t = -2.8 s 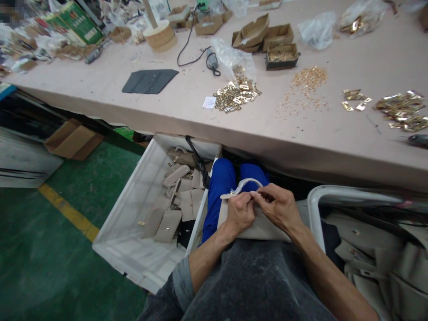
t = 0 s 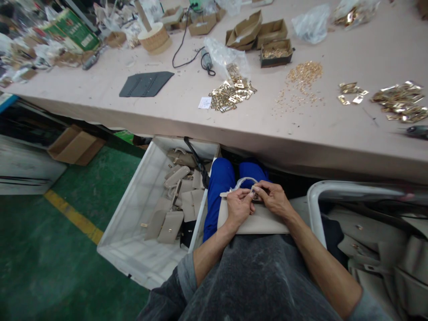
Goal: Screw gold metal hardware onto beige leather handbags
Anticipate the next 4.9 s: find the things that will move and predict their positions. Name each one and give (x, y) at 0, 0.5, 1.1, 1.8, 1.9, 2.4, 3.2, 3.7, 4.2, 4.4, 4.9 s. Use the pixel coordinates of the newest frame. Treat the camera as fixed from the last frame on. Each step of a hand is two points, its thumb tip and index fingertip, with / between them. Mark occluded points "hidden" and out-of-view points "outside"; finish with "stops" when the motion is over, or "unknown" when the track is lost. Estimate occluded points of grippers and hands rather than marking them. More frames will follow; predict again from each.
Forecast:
beige leather handbag: (257, 220) (256, 220) (250, 214) (247, 213) (248, 214) (250, 215) (252, 217) stops
small gold metal plate: hidden hidden hidden (238, 101) (242, 110) (240, 122) (239, 122) (256, 169) (252, 186) stops
right hand: (254, 189)/(253, 192) (252, 189)/(252, 192) (240, 111)/(241, 107) (240, 104)/(240, 108) (244, 109)/(243, 112) (242, 122)/(243, 122) (244, 123)/(242, 121) (256, 168)/(258, 168) (256, 184)/(255, 186) stops

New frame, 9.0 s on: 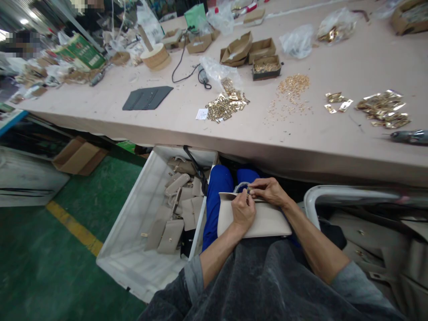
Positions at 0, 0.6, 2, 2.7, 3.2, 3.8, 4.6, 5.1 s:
beige leather handbag: (257, 219) (256, 219) (257, 218) (259, 218) (259, 219) (256, 220) (248, 215) (248, 214)
gray corded electric screwdriver: (412, 137) (412, 137) (412, 137) (412, 137) (412, 137) (412, 137) (412, 137) outside
right hand: (252, 193)/(248, 188) (250, 194)/(247, 192) (252, 191)/(250, 190) (255, 193)/(250, 187) (253, 191)/(249, 188) (252, 192)/(248, 189) (261, 173)/(259, 168) (421, 125)/outside

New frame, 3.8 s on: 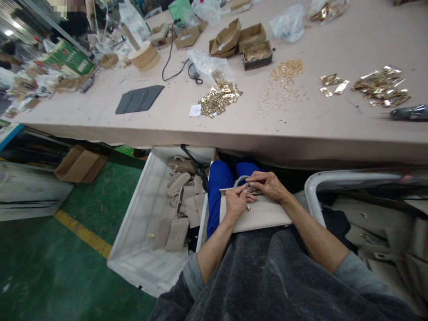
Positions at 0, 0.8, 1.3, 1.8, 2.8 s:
beige leather handbag: (257, 212) (249, 207) (248, 207) (250, 204) hidden
gray corded electric screwdriver: (411, 113) (411, 113) outside outside (406, 52)
right hand: (251, 184)/(247, 182) (258, 164)/(256, 160) (423, 100)/outside unknown

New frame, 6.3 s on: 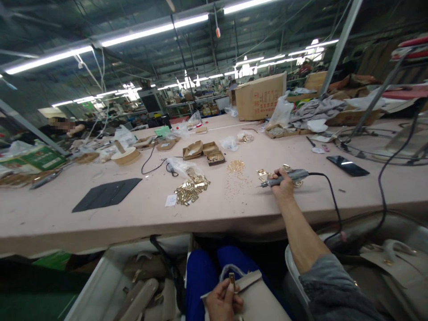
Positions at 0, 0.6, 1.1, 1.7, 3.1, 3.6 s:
beige leather handbag: (246, 301) outside outside outside (248, 312) (247, 307)
small gold metal plate: (232, 278) (234, 289) (234, 291) (233, 292) (235, 287) (235, 284)
gray corded electric screwdriver: (286, 177) (254, 255) (250, 262) (242, 273) (281, 176) (278, 176)
left hand: (232, 279)/(233, 279) (235, 290)/(240, 295) (236, 294)/(239, 294) (235, 295)/(241, 303) (237, 291)/(236, 288) (237, 286)/(236, 284)
right hand: (278, 166)/(282, 171) (237, 256)/(242, 261) (231, 262)/(235, 269) (218, 287)/(230, 294) (277, 164)/(279, 171) (276, 165)/(278, 171)

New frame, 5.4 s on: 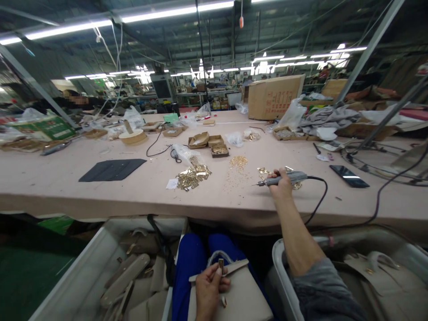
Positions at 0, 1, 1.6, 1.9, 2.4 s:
beige leather handbag: (231, 294) (230, 311) (229, 312) (228, 311) (225, 314)
gray corded electric screwdriver: (284, 179) (244, 241) (243, 243) (238, 250) (230, 261)
right hand: (278, 166)/(280, 172) (231, 231)/(238, 235) (231, 233)/(236, 237) (224, 240)/(227, 245) (212, 258)/(217, 267)

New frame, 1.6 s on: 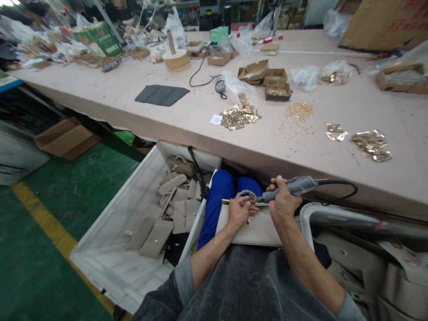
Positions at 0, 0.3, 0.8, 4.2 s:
gray corded electric screwdriver: (290, 188) (286, 191) (278, 196) outside
left hand: (254, 200)/(255, 199) (254, 200)/(256, 199) (254, 201)/(256, 200) (250, 214)/(249, 211)
right hand: (279, 176)/(281, 181) (273, 179)/(272, 184) (259, 188)/(260, 196) outside

